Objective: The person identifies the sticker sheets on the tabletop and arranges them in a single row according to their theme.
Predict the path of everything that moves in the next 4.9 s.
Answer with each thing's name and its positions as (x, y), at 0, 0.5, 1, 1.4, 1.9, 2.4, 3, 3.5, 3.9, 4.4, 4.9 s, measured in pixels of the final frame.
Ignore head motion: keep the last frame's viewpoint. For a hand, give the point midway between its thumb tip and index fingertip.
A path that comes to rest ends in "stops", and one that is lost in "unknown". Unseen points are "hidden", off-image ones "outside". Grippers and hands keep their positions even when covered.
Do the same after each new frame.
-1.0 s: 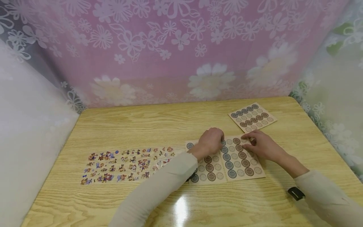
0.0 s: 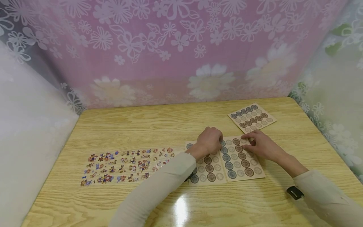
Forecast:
left hand: (224, 143) (224, 143) (224, 143) (224, 143) (223, 143) (224, 143) (223, 142) (223, 143) (224, 139) (226, 123) (234, 116)
right hand: (246, 142) (245, 142) (245, 142) (246, 143) (246, 143) (245, 143) (246, 143) (247, 143) (247, 143) (265, 124) (277, 119)

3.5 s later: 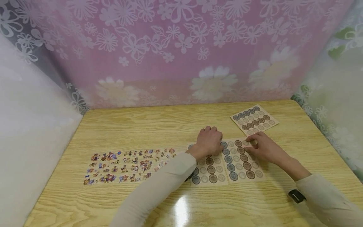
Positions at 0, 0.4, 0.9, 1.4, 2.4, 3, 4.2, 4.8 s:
tan sheet of round stickers: (254, 120) (254, 120) (253, 120) (253, 120) (246, 121) (242, 122) (244, 123) (244, 124)
left hand: (225, 144) (226, 140) (228, 125) (236, 118) (224, 114) (223, 113) (227, 122) (229, 120)
right hand: (249, 145) (249, 144) (268, 126) (279, 122) (262, 118) (253, 109) (235, 110) (234, 111)

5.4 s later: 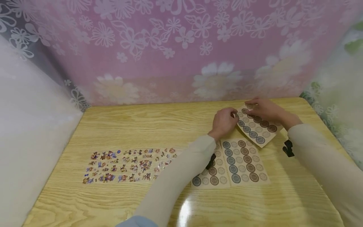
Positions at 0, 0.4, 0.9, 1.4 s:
tan sheet of round stickers: (259, 124) (278, 134) (287, 153) (285, 156)
left hand: (240, 115) (257, 122) (268, 136) (266, 138)
right hand: (248, 107) (272, 115) (286, 135) (286, 139)

